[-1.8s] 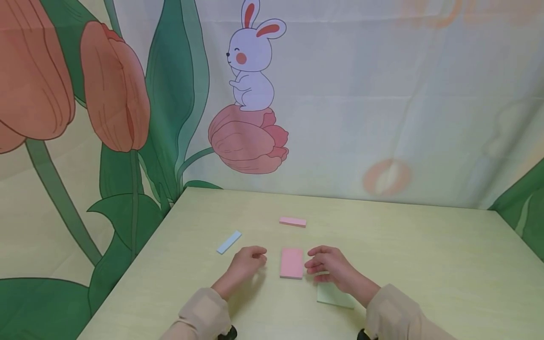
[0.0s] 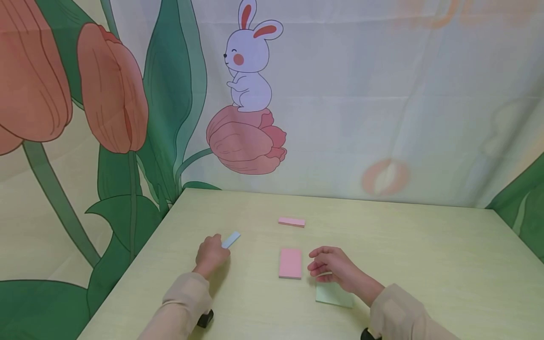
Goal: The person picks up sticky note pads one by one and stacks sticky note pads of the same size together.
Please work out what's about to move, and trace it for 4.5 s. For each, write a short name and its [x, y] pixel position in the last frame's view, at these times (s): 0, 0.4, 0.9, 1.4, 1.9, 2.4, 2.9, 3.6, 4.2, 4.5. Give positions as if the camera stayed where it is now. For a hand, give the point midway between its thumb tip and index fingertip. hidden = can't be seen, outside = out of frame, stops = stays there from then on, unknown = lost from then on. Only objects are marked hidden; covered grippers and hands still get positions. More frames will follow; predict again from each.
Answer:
narrow blue sticky note pad: [230, 242] [229, 242] [230, 242] [234, 243] [245, 242] [253, 247] [258, 256] [260, 261] stops
left hand: [222, 238] [221, 244] [220, 244] [227, 244] [237, 245] [244, 248] [248, 254] [252, 262] [253, 266] [253, 267]

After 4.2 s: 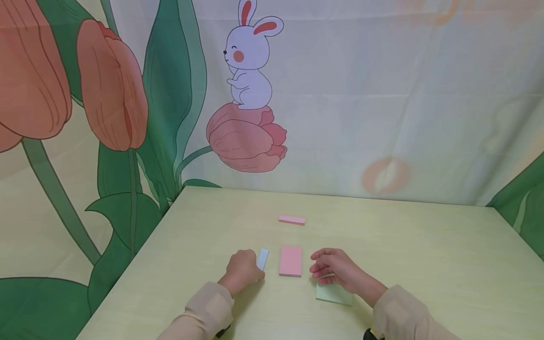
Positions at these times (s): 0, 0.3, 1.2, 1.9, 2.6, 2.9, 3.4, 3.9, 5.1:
left hand: [253, 263] [254, 264] [256, 264] [256, 261] [255, 249] [262, 240] [263, 225] [264, 219] [270, 218]

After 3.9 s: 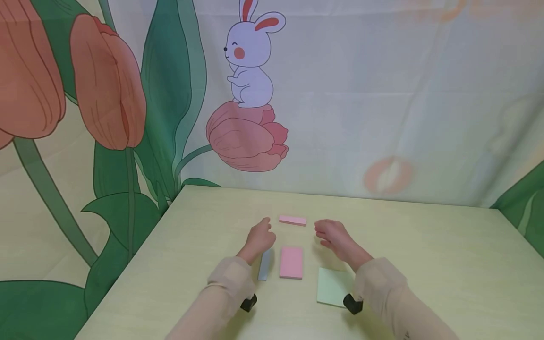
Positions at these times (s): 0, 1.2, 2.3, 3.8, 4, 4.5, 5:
narrow pink sticky note pad: [292, 220] [292, 220] [291, 220] [291, 227] [291, 229] stops
left hand: [265, 220] [271, 219] [273, 220] [270, 222] [269, 227] [265, 231] [265, 234]
right hand: [305, 218] [300, 214] [294, 213] [297, 216] [298, 217] stops

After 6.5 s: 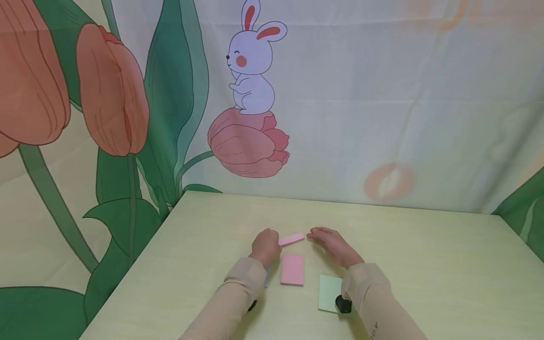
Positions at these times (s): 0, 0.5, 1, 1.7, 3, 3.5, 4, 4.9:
narrow pink sticky note pad: [292, 239] [291, 239] [287, 236] [283, 236] [270, 251] [268, 255] [265, 262] [266, 268]
left hand: [271, 239] [271, 239] [272, 237] [267, 240] [259, 253] [255, 257] [254, 262] [254, 271]

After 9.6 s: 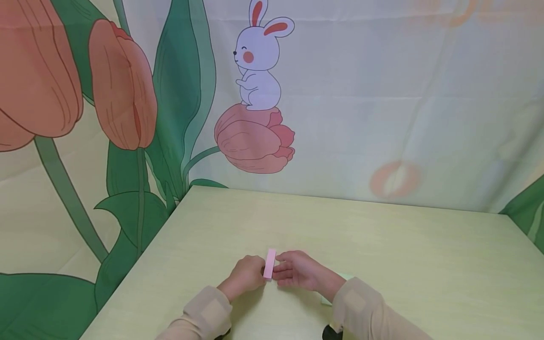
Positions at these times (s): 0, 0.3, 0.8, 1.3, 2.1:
right hand: [270, 248] [272, 247] [278, 245] [279, 254] [303, 269]

